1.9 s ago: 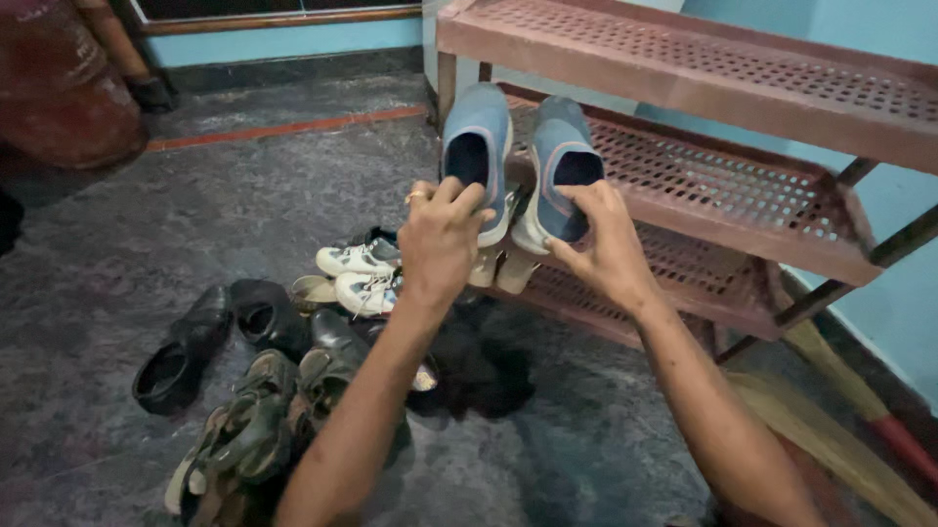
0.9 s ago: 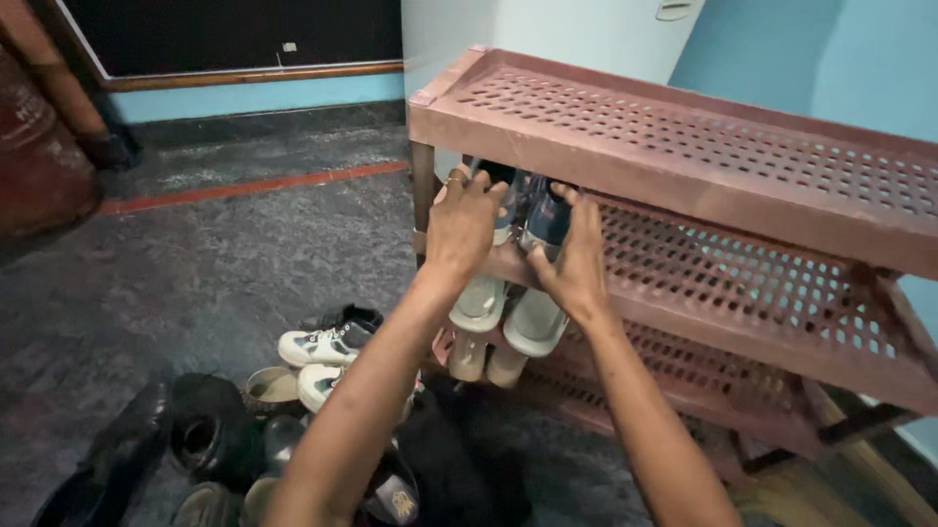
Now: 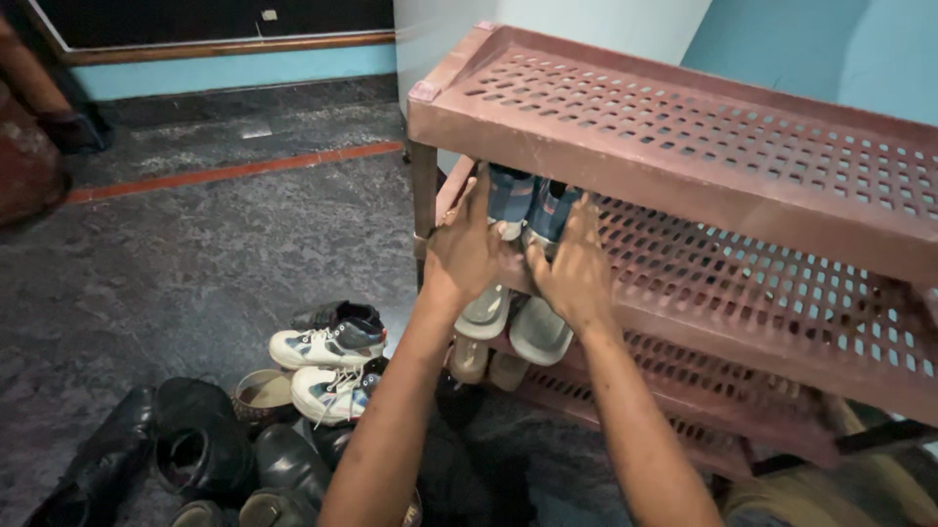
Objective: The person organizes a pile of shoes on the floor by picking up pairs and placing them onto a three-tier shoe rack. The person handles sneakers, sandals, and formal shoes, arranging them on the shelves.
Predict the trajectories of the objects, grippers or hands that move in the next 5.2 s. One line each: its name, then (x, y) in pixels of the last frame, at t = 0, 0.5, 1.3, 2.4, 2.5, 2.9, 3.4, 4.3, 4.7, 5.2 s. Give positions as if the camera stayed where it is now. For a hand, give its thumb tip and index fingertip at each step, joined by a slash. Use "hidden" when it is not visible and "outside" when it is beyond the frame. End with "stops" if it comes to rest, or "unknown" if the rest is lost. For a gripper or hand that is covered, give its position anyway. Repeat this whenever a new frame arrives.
blue slip-on sneaker: (509, 201) (517, 178) stops
blue slip-on sneaker: (553, 212) (576, 194) stops
white lace-up sneaker: (337, 392) (337, 392) (337, 392) (337, 392) (337, 392) (320, 379) (315, 385) (287, 405) (323, 403) (319, 396)
white lace-up sneaker: (325, 346) (325, 346) (325, 346) (325, 346) (325, 346) (326, 331) (330, 339) (326, 377) (357, 401) (366, 442)
left hand: (495, 230)/(476, 165) (512, 275)/(485, 219) (375, 395)/(382, 373) (410, 403)/(402, 362) (412, 401)/(398, 364) (415, 393)/(399, 373) (423, 407)/(395, 385) (370, 422)/(355, 421) (373, 430)/(366, 417) (361, 402)/(343, 379)
right hand: (532, 246)/(587, 200) (533, 249)/(587, 204) (404, 422)/(396, 385) (412, 357)/(402, 334) (407, 347)/(398, 319) (401, 344)/(390, 317) (394, 374)/(393, 350) (381, 410)/(386, 386) (392, 416)/(398, 391) (396, 423)/(402, 392)

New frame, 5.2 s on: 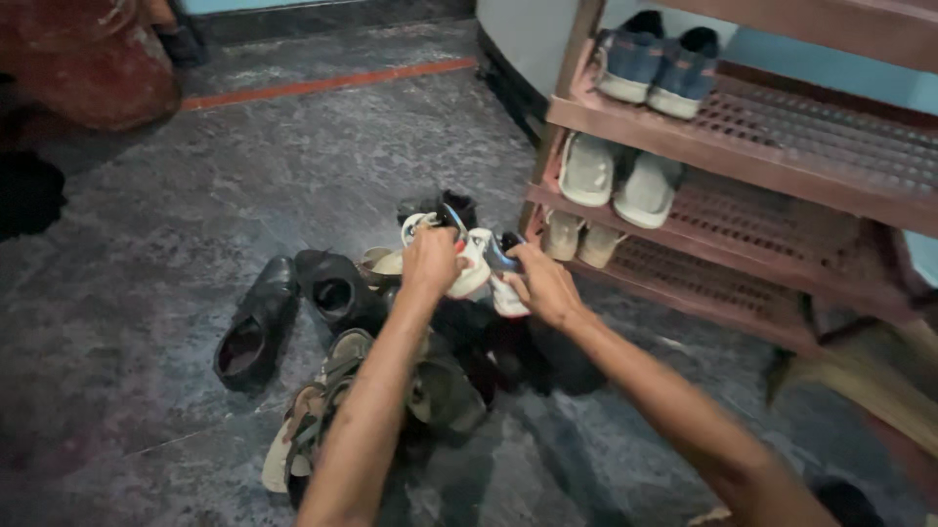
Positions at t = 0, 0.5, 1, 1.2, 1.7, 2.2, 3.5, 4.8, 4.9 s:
white lace-up sneaker: (447, 249) (596, 212) outside outside outside outside outside outside outside
white lace-up sneaker: (503, 272) (690, 237) outside outside outside outside outside hidden hidden
left hand: (471, 264)/(455, 245) (585, 240)/(574, 203) (846, 269)/(868, 236) (922, 262)/outside outside outside (931, 209)/(913, 140) (587, 270)/(594, 259) (547, 271)/(553, 262)
right hand: (505, 279)/(509, 255) (671, 255)/(684, 211) outside outside outside outside outside (590, 267)/(587, 243) (557, 276)/(551, 249)

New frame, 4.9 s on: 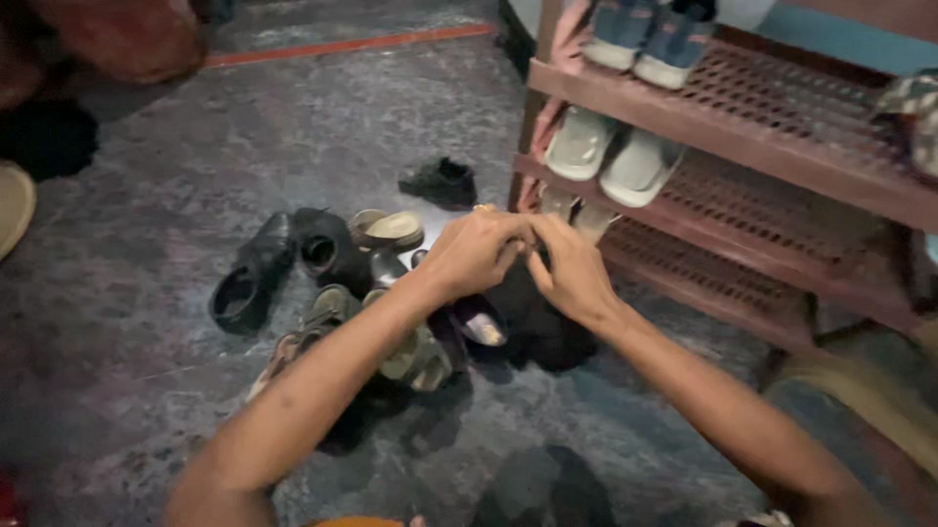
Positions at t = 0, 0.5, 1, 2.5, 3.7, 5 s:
beige flip-flop with studded strap: (387, 228) (387, 228) (387, 228) (428, 279) (446, 224) (330, 259)
beige flip-flop with studded strap: (273, 369) (273, 369) (273, 369) hidden hidden (249, 410)
olive strap sandal: (328, 316) (328, 316) (328, 316) (292, 364) (275, 272) (219, 233)
left hand: (518, 248)/(524, 239) (407, 270)/(402, 249) (367, 291)/(354, 254) (334, 303)/(337, 283) (309, 245)/(301, 237) (325, 335)/(317, 327)
right hand: (530, 254)/(525, 227) (428, 273)/(422, 255) (405, 270)/(398, 254) (412, 273)/(426, 276) (437, 247)/(435, 235) (340, 306)/(329, 297)

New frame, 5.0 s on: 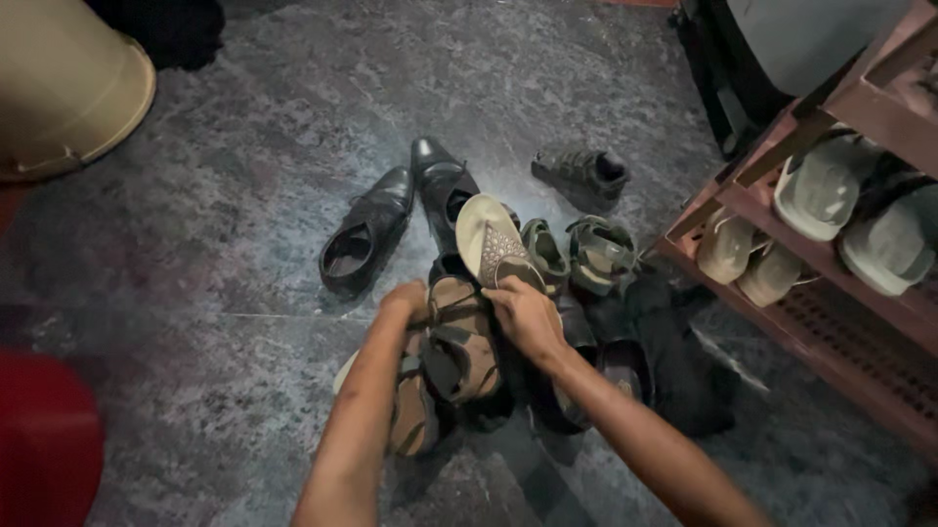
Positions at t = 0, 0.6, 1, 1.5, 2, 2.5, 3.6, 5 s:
beige flip-flop with studded strap: (497, 249) (561, 252) (604, 273) (624, 276) (650, 313) (534, 330) (526, 330) (796, 306)
beige flip-flop with studded strap: (352, 373) (424, 265) (517, 287) (530, 275) (527, 213) (525, 264) (518, 264) (733, 317)
left hand: (431, 310)/(422, 298) (453, 228)/(415, 206) (541, 234)/(515, 219) (543, 316)/(544, 284) (524, 228)/(539, 214) (536, 278)/(524, 273) (527, 284)/(521, 289) (762, 292)/(772, 272)
right hand: (494, 304)/(484, 290) (558, 288)/(552, 263) (599, 306)/(591, 282) (626, 302)/(622, 280) (674, 311)/(678, 264) (560, 347)/(550, 311) (568, 323)/(565, 292) (761, 305)/(759, 283)

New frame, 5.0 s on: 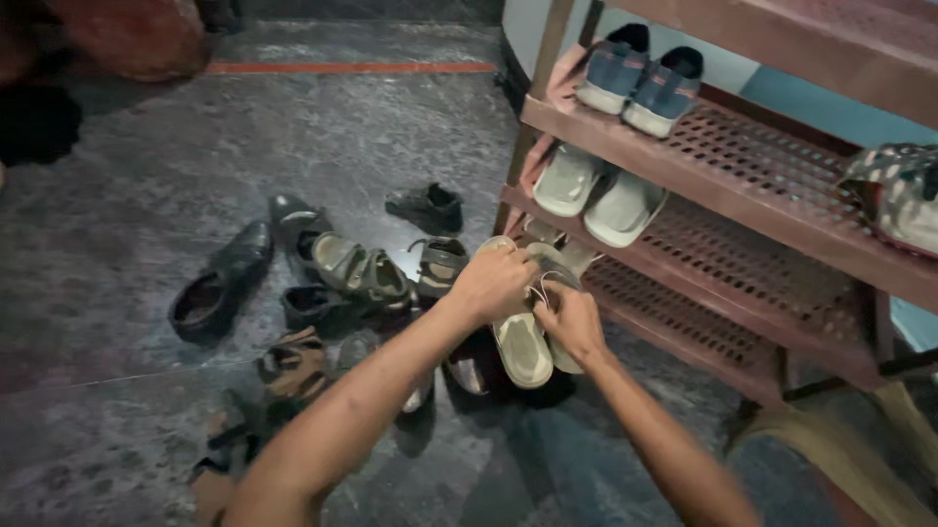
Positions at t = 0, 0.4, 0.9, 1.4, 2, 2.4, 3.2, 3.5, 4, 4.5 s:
beige flip-flop with studded strap: (557, 300) (603, 310) (651, 331) (638, 318) (640, 316) (640, 318) (642, 318) (662, 321) stops
beige flip-flop with studded strap: (514, 319) (561, 314) (611, 327) (600, 306) (606, 300) (604, 296) (621, 295) stops
black loafer: (415, 384) (415, 384) (415, 384) (415, 384) (415, 384) (415, 384) (415, 384) (415, 384) (415, 384) (408, 362)
left hand: (525, 292)/(527, 273) (566, 326)/(561, 304) (587, 365)/(591, 328) (592, 363)/(582, 338) (605, 342)/(593, 303) (598, 323)/(597, 293) (585, 324)/(596, 295) (581, 328)/(587, 312) (468, 350)/(457, 351) (433, 405)/(422, 389)
right hand: (539, 305)/(539, 288) (586, 323)/(597, 308) (628, 329)/(640, 335) (626, 287)/(639, 274) (618, 316)/(638, 297) (623, 327)/(638, 306) (628, 324)/(638, 304) (588, 327)/(608, 305) (476, 370)/(475, 361) (465, 415)/(469, 392)

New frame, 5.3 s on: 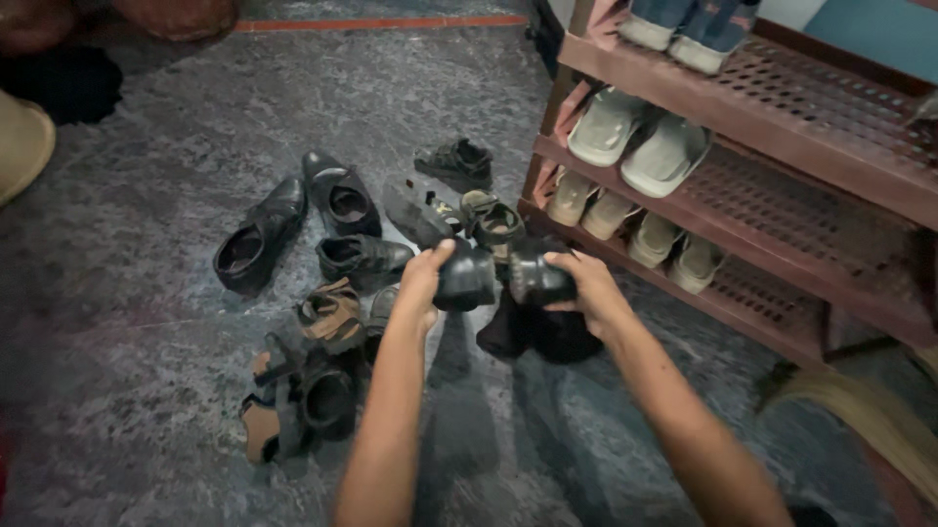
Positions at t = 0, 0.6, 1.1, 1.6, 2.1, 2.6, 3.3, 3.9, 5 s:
black loafer: (463, 277) (570, 241) (741, 231) (765, 193) (741, 194) (735, 199) (765, 188) (765, 188) hidden
black loafer: (539, 275) (660, 299) (829, 266) (831, 233) (818, 223) (820, 224) (832, 222) (832, 222) hidden
left hand: (449, 245)/(460, 249) (595, 312)/(586, 261) (716, 320)/(734, 279) (752, 246)/(769, 219) (750, 220)/(773, 186) (749, 226)/(774, 182) (655, 198)/(645, 187) (436, 232)/(436, 225) (262, 304)/(255, 290)
right hand: (552, 254)/(542, 257) (631, 339)/(644, 302) (766, 333)/(794, 310) (775, 270)/(802, 249) (777, 238)/(803, 217) (778, 237)/(808, 206) (668, 195)/(684, 182) (447, 237)/(451, 223) (376, 247)/(359, 234)

